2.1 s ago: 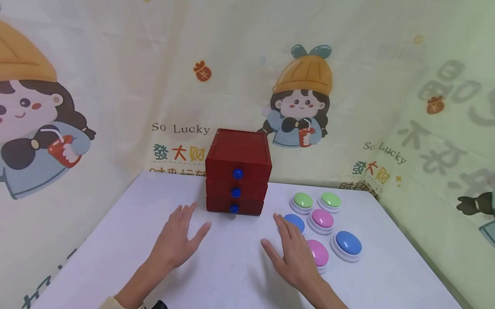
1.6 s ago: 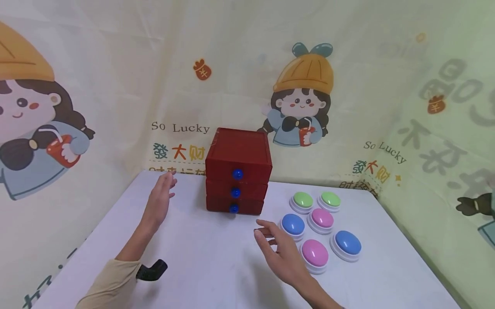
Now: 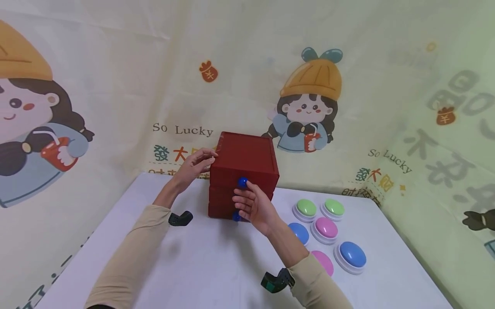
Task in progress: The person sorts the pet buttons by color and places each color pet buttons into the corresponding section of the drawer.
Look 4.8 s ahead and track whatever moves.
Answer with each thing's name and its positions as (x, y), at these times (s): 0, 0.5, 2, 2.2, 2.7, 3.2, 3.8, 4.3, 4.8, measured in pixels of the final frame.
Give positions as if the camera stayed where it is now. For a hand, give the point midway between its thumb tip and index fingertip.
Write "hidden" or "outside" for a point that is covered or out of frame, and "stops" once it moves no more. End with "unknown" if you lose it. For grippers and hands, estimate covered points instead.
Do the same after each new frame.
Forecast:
red drawer with blue knob: (244, 179) (244, 179) (243, 201) stops
right hand: (240, 188) (240, 185) (236, 218) (241, 230) (272, 230) (287, 211) (295, 209) (301, 210) (305, 214)

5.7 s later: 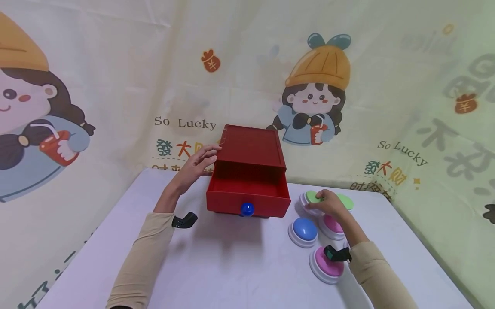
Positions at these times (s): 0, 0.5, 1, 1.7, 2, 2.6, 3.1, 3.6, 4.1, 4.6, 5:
green pet button: (312, 201) (318, 196) (322, 195) (324, 196) (320, 194) (302, 189) (281, 185) (258, 182) (242, 174) (234, 175) (230, 186)
right hand: (313, 205) (319, 201) (323, 204) (325, 209) (323, 203) (305, 198) (283, 191) (257, 182) (241, 171) (230, 172) (228, 175)

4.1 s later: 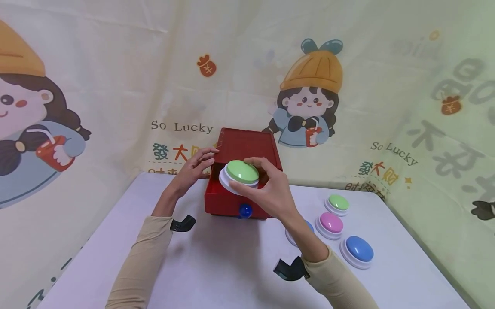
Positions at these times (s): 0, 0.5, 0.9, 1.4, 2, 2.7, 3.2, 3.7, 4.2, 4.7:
green pet button: (240, 176) (232, 177) (227, 188) stops
right hand: (238, 173) (228, 174) (226, 177) (234, 172) (250, 184) (293, 175) (322, 166) (339, 159) (357, 157) (359, 163)

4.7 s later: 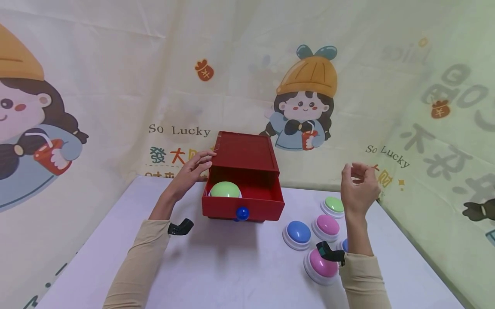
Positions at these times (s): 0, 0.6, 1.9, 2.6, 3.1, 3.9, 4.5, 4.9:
green pet button: (333, 206) (333, 206) (333, 206) (333, 206) (331, 203) (334, 200) (338, 191) (338, 185)
right hand: (354, 164) (346, 172) (335, 195) (337, 201) (334, 204) (336, 201) (340, 189) (344, 183)

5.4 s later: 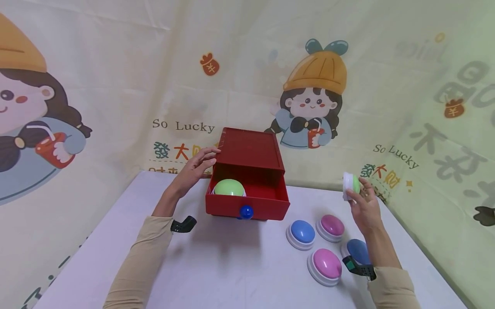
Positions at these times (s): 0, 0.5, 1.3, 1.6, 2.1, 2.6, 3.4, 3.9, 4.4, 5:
green pet button: (351, 186) (354, 187) (345, 185) (340, 184) (325, 186) (309, 184) (284, 181) (271, 183) (269, 186) (263, 192)
right hand: (355, 183) (358, 186) (348, 185) (344, 186) (326, 191) (308, 189) (283, 185) (271, 185) (267, 187) (269, 190)

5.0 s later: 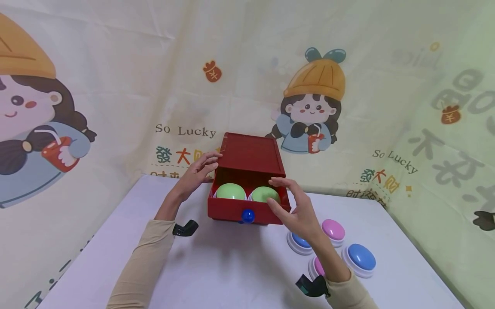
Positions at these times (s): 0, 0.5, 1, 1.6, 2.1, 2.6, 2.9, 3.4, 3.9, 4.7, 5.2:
red drawer with blue knob: (248, 203) (248, 203) (248, 203) (249, 202) (247, 196) (246, 186) (248, 181) stops
green pet button: (230, 192) (230, 192) (230, 192) (230, 192) (230, 186) (233, 174) hidden hidden hidden hidden hidden
green pet button: (264, 195) (264, 195) (264, 195) (264, 195) (264, 189) (263, 177) hidden hidden hidden hidden hidden
right hand: (270, 193) (266, 211) (254, 223) (249, 223) (248, 217) (249, 200) (248, 192) (247, 188) (251, 193) (248, 211) (243, 212)

